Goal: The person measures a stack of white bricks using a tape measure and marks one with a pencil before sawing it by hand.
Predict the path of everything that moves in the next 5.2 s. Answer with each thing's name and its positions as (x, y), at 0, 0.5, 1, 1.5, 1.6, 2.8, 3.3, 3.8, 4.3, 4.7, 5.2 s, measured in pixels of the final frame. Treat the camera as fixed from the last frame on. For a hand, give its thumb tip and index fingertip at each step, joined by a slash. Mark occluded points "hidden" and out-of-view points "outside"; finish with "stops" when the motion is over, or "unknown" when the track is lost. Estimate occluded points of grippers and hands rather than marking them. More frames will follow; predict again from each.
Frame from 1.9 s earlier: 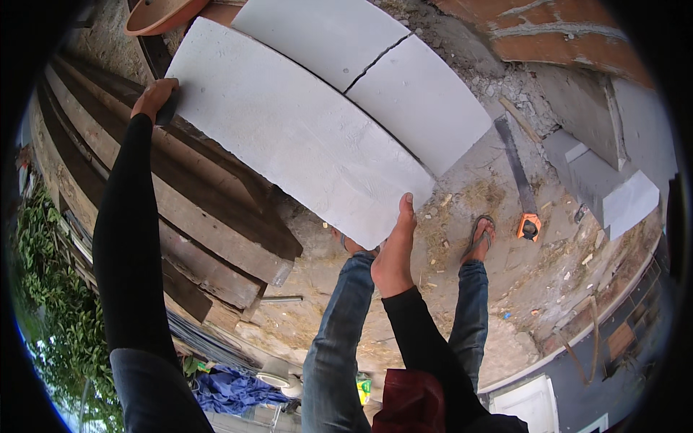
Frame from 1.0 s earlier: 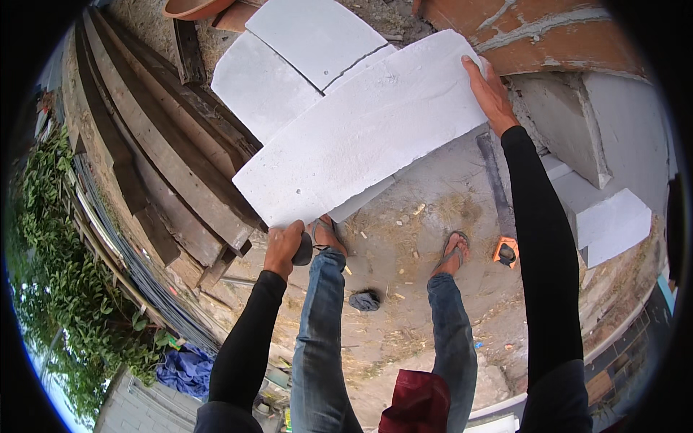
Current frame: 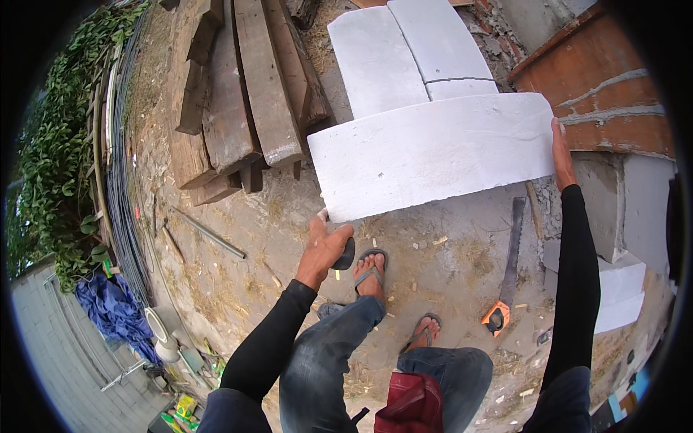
black and yellow tape measure: (343, 254) (341, 274) (303, 264) (299, 245) (299, 241) (303, 230) (307, 231) (310, 229) (306, 233) (304, 244) (304, 245)
small pencil: hidden hidden hidden (498, 189) (498, 187) (524, 177) (521, 179) (520, 181) (522, 186) (516, 182) (516, 177)
left hand: (345, 230)/(328, 212) (386, 269)/(348, 214) (326, 243)/(312, 232) (318, 224)/(312, 217) (319, 221)/(313, 214) (323, 215)/(320, 205) (325, 215)/(323, 206) (327, 215)/(325, 206) (325, 212)/(324, 207) (317, 215)/(314, 214) (316, 216)/(312, 216)
right hand: (551, 122)/(556, 120) (367, 246)/(356, 234) (501, 199)/(502, 187) (496, 191)/(498, 178) (496, 189)/(498, 178) (520, 174)/(521, 167) (517, 175)/(518, 169) (516, 175)/(518, 170) (519, 182)/(519, 176) (514, 180)/(515, 175) (513, 176)/(512, 170)

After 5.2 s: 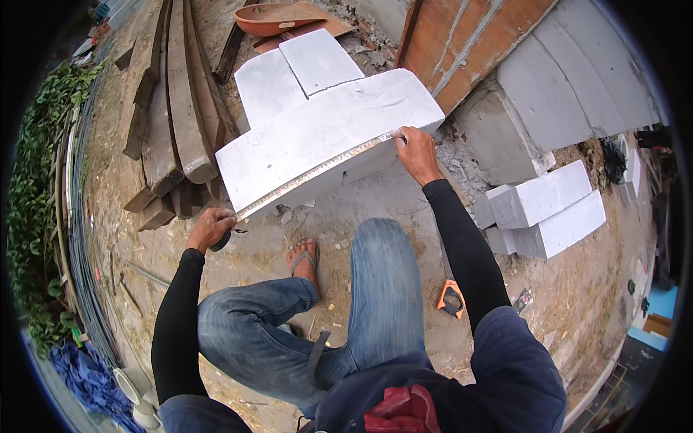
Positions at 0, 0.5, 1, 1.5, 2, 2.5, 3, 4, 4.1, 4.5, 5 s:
black and yellow tape measure: (220, 239) (220, 238) (216, 230) (249, 241) (224, 218) (227, 213) (223, 211) (213, 216) (213, 217) (206, 261) (391, 247)
small pencil: (402, 137) (408, 149) (393, 94) (343, 72) (365, 70) (375, 86) (373, 88) (358, 79) (358, 79) (325, 171) (380, 215)
left hand: (232, 219)/(230, 222) (234, 219)/(234, 219) (231, 208)/(232, 210) (247, 218)/(251, 224) (226, 198)/(226, 199) (230, 193)/(231, 191) (230, 193)/(230, 193) (224, 197)/(224, 203) (223, 197)/(223, 202) (233, 248)/(216, 219) (414, 277)/(401, 188)
right hand: (399, 137)/(397, 133) (405, 149)/(406, 147) (388, 95)/(390, 88) (345, 73)/(341, 69) (358, 70)/(359, 65) (371, 84)/(372, 80) (373, 86)/(374, 82) (359, 83)/(356, 81) (360, 83)/(357, 81) (317, 175)/(318, 169) (425, 228)/(389, 222)

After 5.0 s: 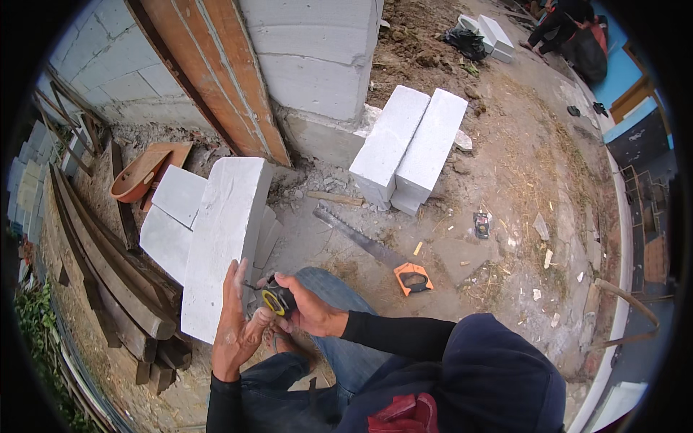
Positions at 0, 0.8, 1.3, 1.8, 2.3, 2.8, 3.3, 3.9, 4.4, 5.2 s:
black and yellow tape measure: (277, 300) (427, 127) stops
hand saw with orange handle: (377, 251) (377, 251) (373, 249) (382, 256) (262, 215) (262, 222) (264, 225) (293, 237) (284, 233) (319, 253)
left hand: (276, 316)/(238, 265) (214, 338)/(220, 341) (189, 328)/(196, 327) (185, 326)/(190, 342) (218, 281)/(204, 290) (232, 265)/(222, 278) stops
right hand: (284, 272)/(266, 285) (415, 160)/(437, 129) (411, 301)/(410, 287) (416, 295)/(424, 294) (302, 247)/(312, 245) (296, 252)/(304, 250) (305, 256)/(314, 255) (330, 268)/(342, 269) (320, 262)/(333, 264) (358, 283)/(370, 283)

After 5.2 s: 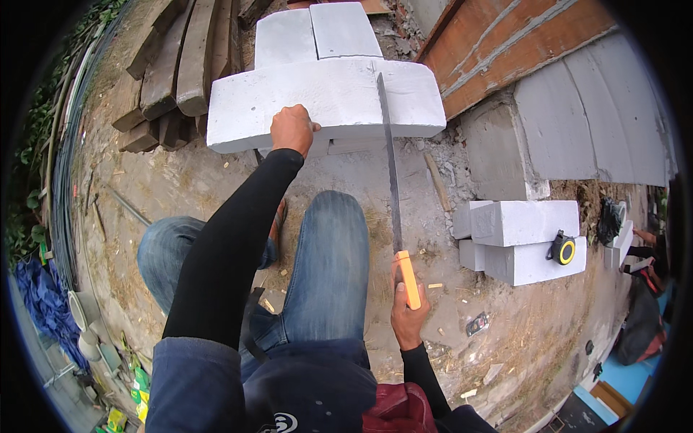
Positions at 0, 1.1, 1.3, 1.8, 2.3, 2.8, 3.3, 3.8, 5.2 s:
hand saw with orange handle: (395, 206) (402, 129) (392, 137) (393, 144) (394, 139) (393, 162) (404, 148) (403, 149) (403, 163)
left hand: (317, 126)/(300, 124) (306, 126)/(293, 118) (297, 127)/(288, 117) (351, 68)/(337, 58) (358, 65)/(346, 63) (350, 129)/(338, 100) (331, 125)/(324, 109) (332, 127)/(324, 111) (343, 131)/(337, 112)
right hand: (403, 270)/(408, 279) (410, 192)/(413, 202) (400, 184)/(401, 196) (396, 187)/(398, 201) (393, 193)/(395, 208) (384, 209)/(398, 208) (374, 214)/(394, 202) (376, 214)/(392, 201) (393, 211)/(401, 196)

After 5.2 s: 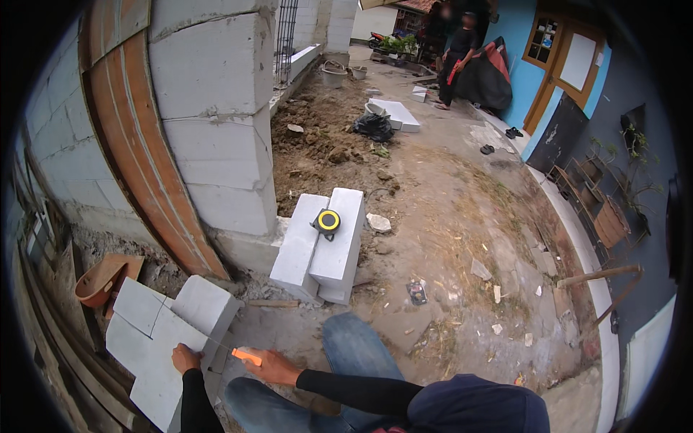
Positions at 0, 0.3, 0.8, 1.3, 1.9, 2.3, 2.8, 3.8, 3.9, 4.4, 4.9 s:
hand saw with orange handle: (217, 341) (249, 355) (248, 359) (230, 351) (217, 351) (206, 341) (226, 356) (242, 365) (238, 357) (221, 345) (200, 318)
right hand: (244, 363)/(242, 351) (294, 378)/(286, 368) (296, 380)/(286, 368) (280, 377)/(273, 366) (263, 370)/(256, 359) (254, 365)/(249, 355) (268, 371)/(260, 360) (293, 387)/(284, 374) (285, 378)/(279, 368) (265, 366)/(258, 354) (243, 350)/(242, 344)

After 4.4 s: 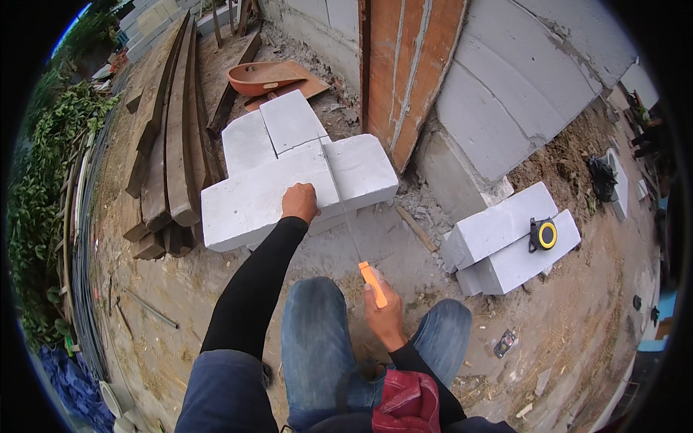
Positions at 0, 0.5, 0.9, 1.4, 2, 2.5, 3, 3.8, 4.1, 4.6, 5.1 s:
hand saw with orange handle: (351, 233) (355, 191) (352, 225) (343, 207) (349, 237) (358, 263) (356, 265) (360, 255) (337, 201) (341, 209) (340, 221)
left hand: (317, 212)/(308, 200) (318, 209)/(309, 196) (307, 213)/(297, 194) (308, 213)/(297, 197) (302, 212)/(290, 194) (301, 212)/(289, 194) (301, 210)/(289, 193) (314, 208)/(305, 197) (317, 209)/(307, 198) (316, 209)/(307, 197) (310, 207)/(305, 198)
right hand: (370, 289)/(374, 273) (366, 256)/(369, 248) (364, 290)/(367, 274) (355, 258)/(361, 243) (356, 292)/(361, 273) (368, 322)/(372, 300) (369, 330)/(373, 308) (373, 303)/(376, 293) (365, 256)/(366, 242) (366, 263)/(368, 251) (367, 269)/(369, 257)

